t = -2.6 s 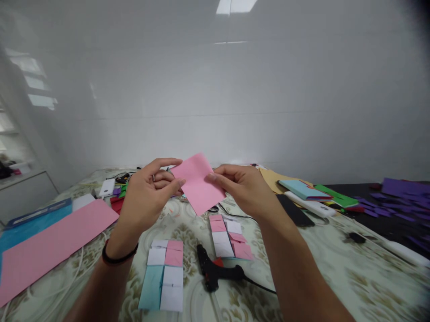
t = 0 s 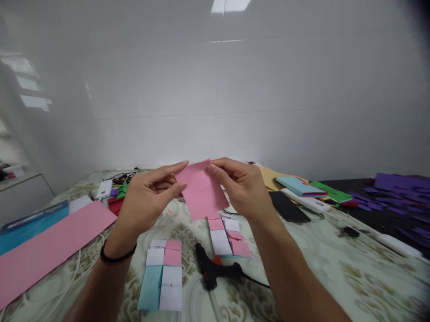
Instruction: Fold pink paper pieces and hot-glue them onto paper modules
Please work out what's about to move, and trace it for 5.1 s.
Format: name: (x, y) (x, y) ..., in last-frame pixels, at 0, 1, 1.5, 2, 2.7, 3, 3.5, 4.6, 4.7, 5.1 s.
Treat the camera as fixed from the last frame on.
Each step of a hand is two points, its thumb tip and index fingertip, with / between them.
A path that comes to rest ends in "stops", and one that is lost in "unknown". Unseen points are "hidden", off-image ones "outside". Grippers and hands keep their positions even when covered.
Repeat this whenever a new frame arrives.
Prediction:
small folded pink paper: (202, 190) (178, 199) (189, 196) (185, 201) (192, 195) (194, 199) (205, 193) (192, 196) (192, 198) (193, 203)
left hand: (188, 184)/(187, 163) (164, 171)/(164, 176) (179, 174)/(181, 178) (187, 186)/(188, 189) (188, 184)/(189, 185) (192, 192)/(193, 197) (184, 184)/(183, 181) (188, 183)/(190, 187) (189, 185)/(190, 188) (185, 190)/(183, 194)
right hand: (207, 166)/(197, 171) (202, 191)/(209, 202) (196, 184)/(197, 186) (200, 194)/(198, 193) (197, 184)/(196, 187) (198, 192)/(196, 194) (209, 180)/(209, 183) (198, 179)/(201, 182) (197, 181)/(200, 185) (197, 184)/(198, 187)

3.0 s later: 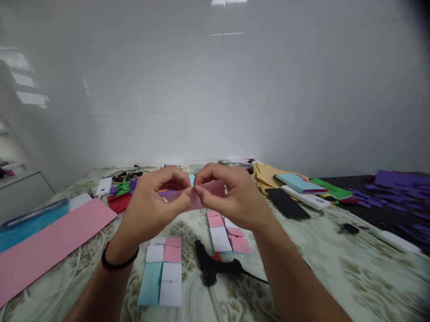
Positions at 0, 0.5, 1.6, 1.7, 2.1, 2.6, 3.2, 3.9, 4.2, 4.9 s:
small folded pink paper: (193, 196) (204, 190) (191, 193) (191, 196) (192, 200) (214, 172) (194, 178) (182, 173) (182, 168) (185, 174)
left hand: (191, 190)/(192, 194) (182, 181)/(182, 178) (187, 180)/(189, 184) (188, 182)/(189, 185) (184, 187)/(182, 191) (166, 171)/(164, 173) (199, 204)/(185, 141) (189, 181)/(181, 148) (192, 182)/(183, 152) (191, 191)/(189, 159)
right hand: (197, 189)/(195, 191) (208, 177)/(209, 180) (197, 176)/(200, 179) (197, 178)/(199, 182) (196, 181)/(198, 184) (226, 154)/(228, 159) (204, 162)/(206, 168) (197, 168)/(199, 168) (187, 188)/(192, 161) (183, 202)/(184, 167)

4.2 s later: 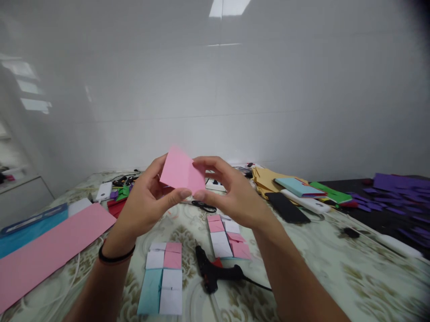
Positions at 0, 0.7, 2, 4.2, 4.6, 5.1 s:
small folded pink paper: (183, 173) (185, 179) (178, 176) (179, 173) (197, 160) (194, 178)
left hand: (193, 187)/(183, 157) (191, 196)/(189, 164) (175, 184)/(178, 183) (161, 169)/(161, 170) (158, 208)/(137, 126) (185, 204)/(184, 188)
right hand: (187, 192)/(192, 166) (184, 207)/(185, 172) (188, 196)/(191, 150) (205, 204)/(192, 175) (212, 185)/(203, 174) (205, 202)/(197, 185)

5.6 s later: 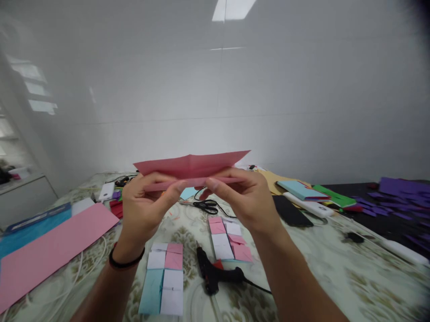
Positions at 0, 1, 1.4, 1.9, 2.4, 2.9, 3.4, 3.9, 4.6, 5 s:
small folded pink paper: (191, 170) (188, 180) (185, 179) (187, 187) (189, 190) (200, 193) (197, 190) (178, 187) (201, 210) (196, 203)
left hand: (184, 181)/(181, 189) (193, 189)/(192, 183) (190, 179)/(187, 179) (190, 186)/(191, 188) (190, 187)/(186, 185) (202, 191)/(208, 178) (200, 192)/(202, 184) (188, 177)/(181, 190) (191, 199)/(193, 187) (186, 188)/(188, 180)
right hand: (202, 181)/(203, 187) (195, 188)/(200, 168) (190, 195)/(194, 180) (190, 193)/(193, 176) (190, 201)/(190, 179) (194, 186)/(203, 178) (201, 177)/(203, 179) (190, 189)/(194, 185) (203, 190)/(200, 187) (207, 190)/(201, 181)

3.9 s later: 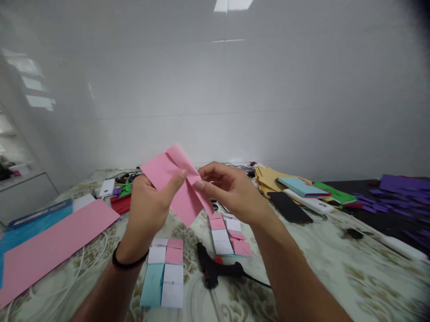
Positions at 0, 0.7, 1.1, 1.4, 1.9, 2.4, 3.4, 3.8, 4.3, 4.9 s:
small folded pink paper: (178, 183) (201, 206) (196, 199) (196, 190) (195, 183) (192, 178) (200, 193) (196, 202) (199, 200) (202, 204)
left hand: (189, 173)/(182, 186) (192, 195)/(193, 183) (186, 184)/(189, 176) (189, 183)/(191, 177) (188, 181)/(184, 171) (183, 176)/(177, 166) (189, 193)/(189, 196) (190, 199)/(195, 202) (190, 195)/(189, 199) (194, 191)/(191, 197)
right hand: (191, 185)/(194, 181) (204, 186)/(200, 183) (207, 186)/(202, 177) (210, 180)/(204, 176) (206, 180)/(204, 173) (206, 178)/(205, 170) (195, 200)/(198, 195) (190, 210)/(197, 207) (194, 191)/(203, 197) (194, 186)/(202, 195)

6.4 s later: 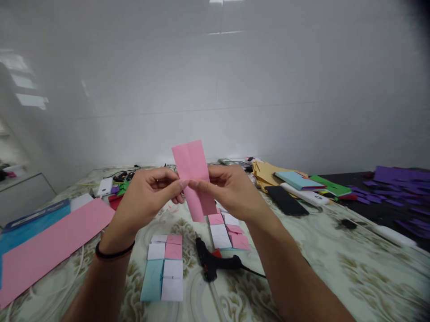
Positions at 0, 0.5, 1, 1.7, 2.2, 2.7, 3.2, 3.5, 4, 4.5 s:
small folded pink paper: (194, 180) (193, 176) (185, 164) (169, 166) (168, 161) (177, 168) (194, 162) (191, 161) (190, 169) (189, 166)
left hand: (189, 181)/(186, 192) (188, 176)/(186, 186) (181, 172)/(181, 183) (180, 173)/(179, 182) (172, 164)/(171, 179) (177, 168)/(177, 182) (161, 171)/(151, 157) (165, 168)/(162, 156) (187, 179)/(192, 170) (185, 177)/(190, 167)
right hand: (186, 181)/(186, 188) (186, 181)/(189, 189) (184, 185)/(191, 195) (207, 161)/(210, 173) (195, 187)/(196, 160) (193, 191)/(192, 174) (197, 176)/(194, 166) (201, 177)/(195, 168) (198, 183)/(193, 170) (188, 179)/(190, 157)

